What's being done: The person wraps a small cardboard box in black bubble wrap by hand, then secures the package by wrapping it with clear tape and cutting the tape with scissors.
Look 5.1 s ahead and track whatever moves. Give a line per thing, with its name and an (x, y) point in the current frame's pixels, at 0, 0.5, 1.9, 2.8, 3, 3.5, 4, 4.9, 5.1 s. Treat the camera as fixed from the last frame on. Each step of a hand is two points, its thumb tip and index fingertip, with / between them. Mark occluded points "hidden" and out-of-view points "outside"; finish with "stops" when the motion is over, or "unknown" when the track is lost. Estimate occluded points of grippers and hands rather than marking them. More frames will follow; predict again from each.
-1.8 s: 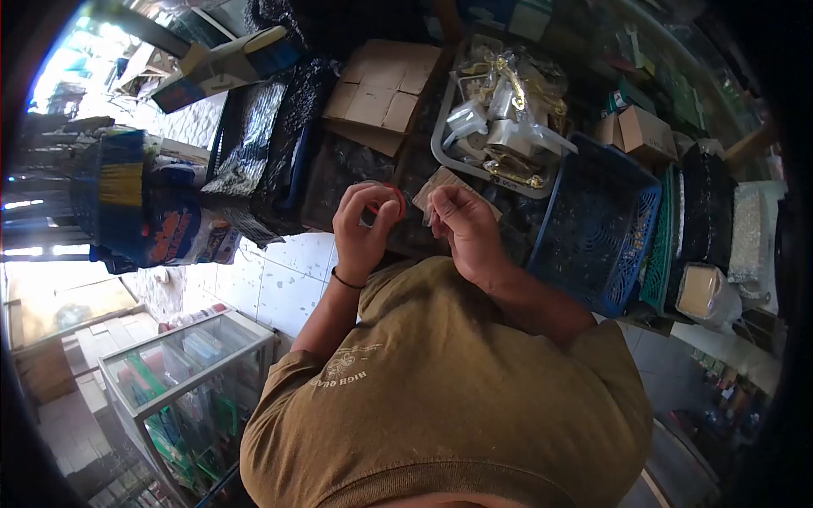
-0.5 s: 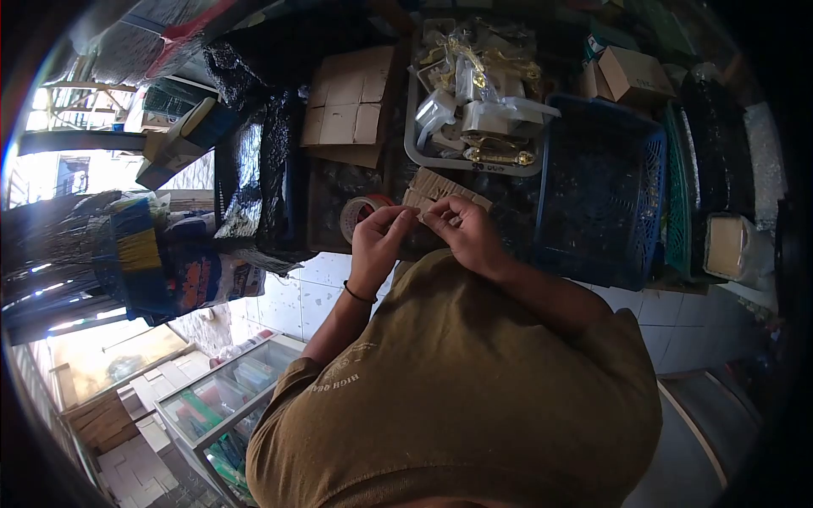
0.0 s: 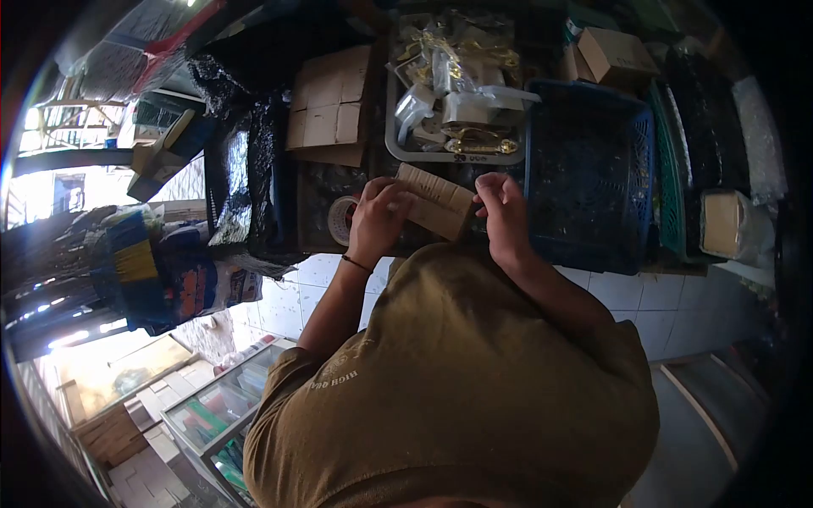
left hand: (409, 201)/(404, 186) (418, 209)/(412, 194) (460, 233)/(457, 198) (455, 229)/(457, 201) (454, 228)/(458, 204) (461, 232)/(459, 202) (459, 228)/(454, 202) (462, 223)/(455, 198) (460, 216)/(449, 182)
right hand: (478, 181)/(477, 179) (485, 184)/(486, 183) (480, 225)/(475, 195) (477, 219)/(478, 195) (479, 219)/(477, 196) (481, 212)/(476, 186) (473, 230)/(464, 203) (490, 220)/(489, 185) (492, 218)/(492, 185)

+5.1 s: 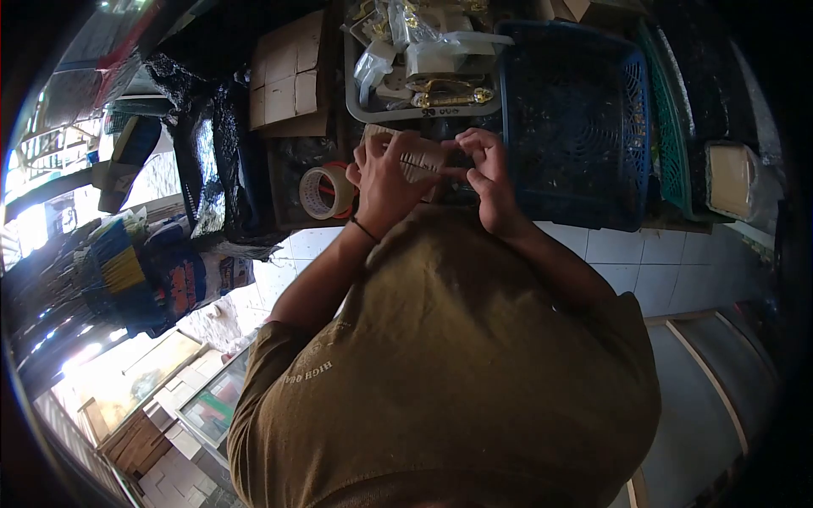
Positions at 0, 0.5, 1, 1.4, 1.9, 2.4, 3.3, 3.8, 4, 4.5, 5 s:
small cardboard box: (408, 159) (416, 169) (414, 169) (399, 163) (392, 183) (383, 199) (368, 196) (380, 186) (382, 183) (384, 180) (387, 178)
left hand: (433, 175)/(417, 139) (432, 173)/(425, 137) (396, 191)/(428, 136) (402, 205)/(393, 139) (408, 210)/(375, 171) (370, 188)/(360, 165) (354, 193)/(352, 158) (392, 206)/(375, 165) (394, 207)/(380, 167) (395, 200)/(389, 163) (397, 199)/(391, 167)
right hand: (466, 174)/(463, 138) (486, 165)/(491, 137) (482, 161)/(488, 138) (493, 150)/(492, 131) (433, 173)/(441, 156) (407, 182)/(413, 154) (389, 178)/(362, 150) (408, 165)/(383, 137) (410, 163)/(384, 136) (413, 158)/(387, 133) (418, 159)/(397, 134)

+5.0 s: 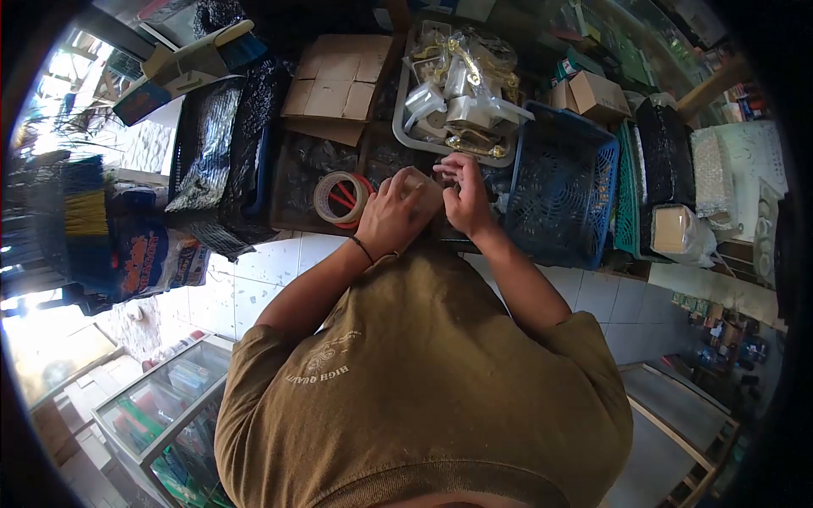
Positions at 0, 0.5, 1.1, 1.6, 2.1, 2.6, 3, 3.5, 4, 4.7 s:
left hand: (421, 217)/(423, 188) (425, 216)/(425, 188) (427, 216)/(424, 187) (430, 217)/(430, 190) (431, 227)/(434, 183) (439, 199)/(420, 170) (426, 199)/(422, 174) (425, 204)/(418, 171) stops
right hand: (450, 187)/(444, 161) (450, 198)/(450, 172) (441, 202)/(445, 181) (440, 210)/(446, 188) (449, 204)/(463, 199) (464, 176)/(470, 170) (459, 222)/(456, 225) (424, 240)/(422, 247) stops

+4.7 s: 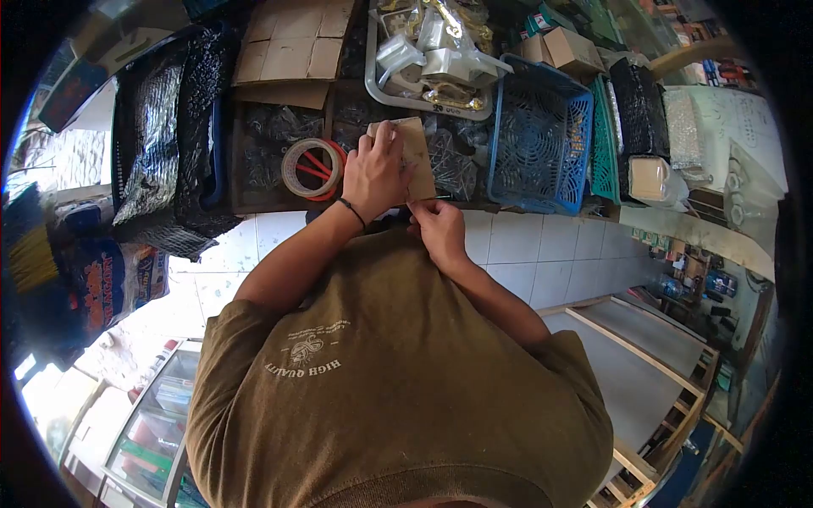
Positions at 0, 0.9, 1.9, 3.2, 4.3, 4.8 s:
left hand: (409, 168)/(399, 132) (410, 166)/(401, 131) (405, 159)/(386, 117) (401, 161)/(402, 130) (401, 158)/(394, 125) (400, 150)/(382, 113)
right hand: (412, 200)/(412, 213) (409, 206)/(424, 213) (405, 207)/(429, 207) (422, 137)/(409, 118) (414, 138)/(403, 125) (413, 134)/(405, 124)

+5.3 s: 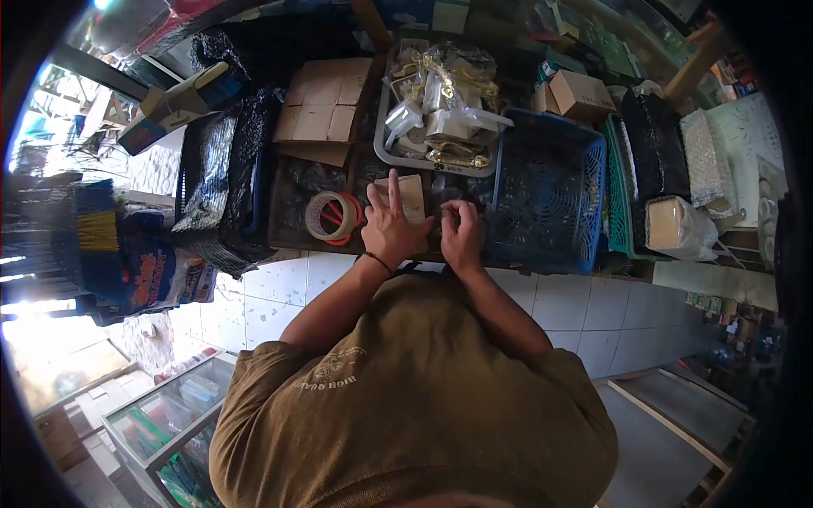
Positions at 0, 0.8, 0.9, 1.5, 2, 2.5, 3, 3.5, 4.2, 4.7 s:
small cardboard box: (401, 207) (379, 215) (382, 216) (392, 206) (391, 213) (382, 211) (390, 218) (387, 228) (406, 219) (416, 202)
left hand: (430, 222)/(392, 172) (339, 214)/(373, 199) (341, 212)/(374, 194) (351, 192)/(391, 180) (350, 196)/(397, 186) unknown
right hand: (446, 212)/(447, 208) (452, 215)/(447, 214) (454, 211)/(448, 209) (420, 172)/(434, 153) (409, 180)/(424, 164) (417, 183)/(421, 166) (425, 201)/(420, 178) (419, 209)/(421, 193) (448, 212)/(440, 210) (447, 216)/(428, 222)

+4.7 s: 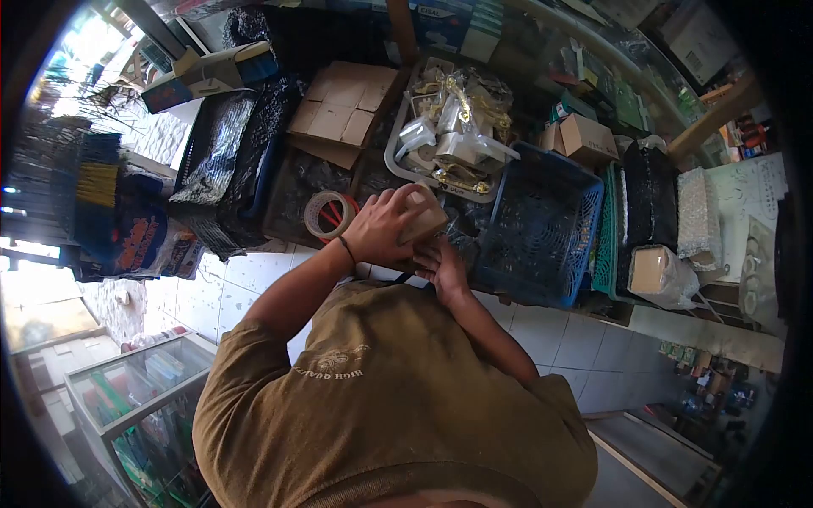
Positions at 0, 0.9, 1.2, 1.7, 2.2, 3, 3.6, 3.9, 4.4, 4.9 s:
small cardboard box: (417, 216) (397, 216) stops
black bubble wrap sheet: (216, 150) (211, 152) (201, 148) (163, 184) (226, 209) (310, 234) (399, 278) (422, 293) (426, 288) (405, 274)
left hand: (406, 242)/(427, 199) (220, 179)/(211, 172) (197, 166)/(198, 166) (161, 214)/(161, 209) (237, 259)/(239, 262) (270, 239)/(270, 230) (362, 298)/(356, 286) (382, 316)/(375, 305) (369, 294)/(370, 290) (366, 273)/(356, 276)
right hand: (444, 234)/(423, 237) (423, 256)/(413, 269) (380, 266)/(381, 277) (241, 209)/(240, 227) (233, 204)/(246, 201) (317, 283)/(348, 284) (402, 317)/(408, 306) (432, 324)/(439, 313) (449, 322)/(461, 323) (421, 315)/(434, 326)

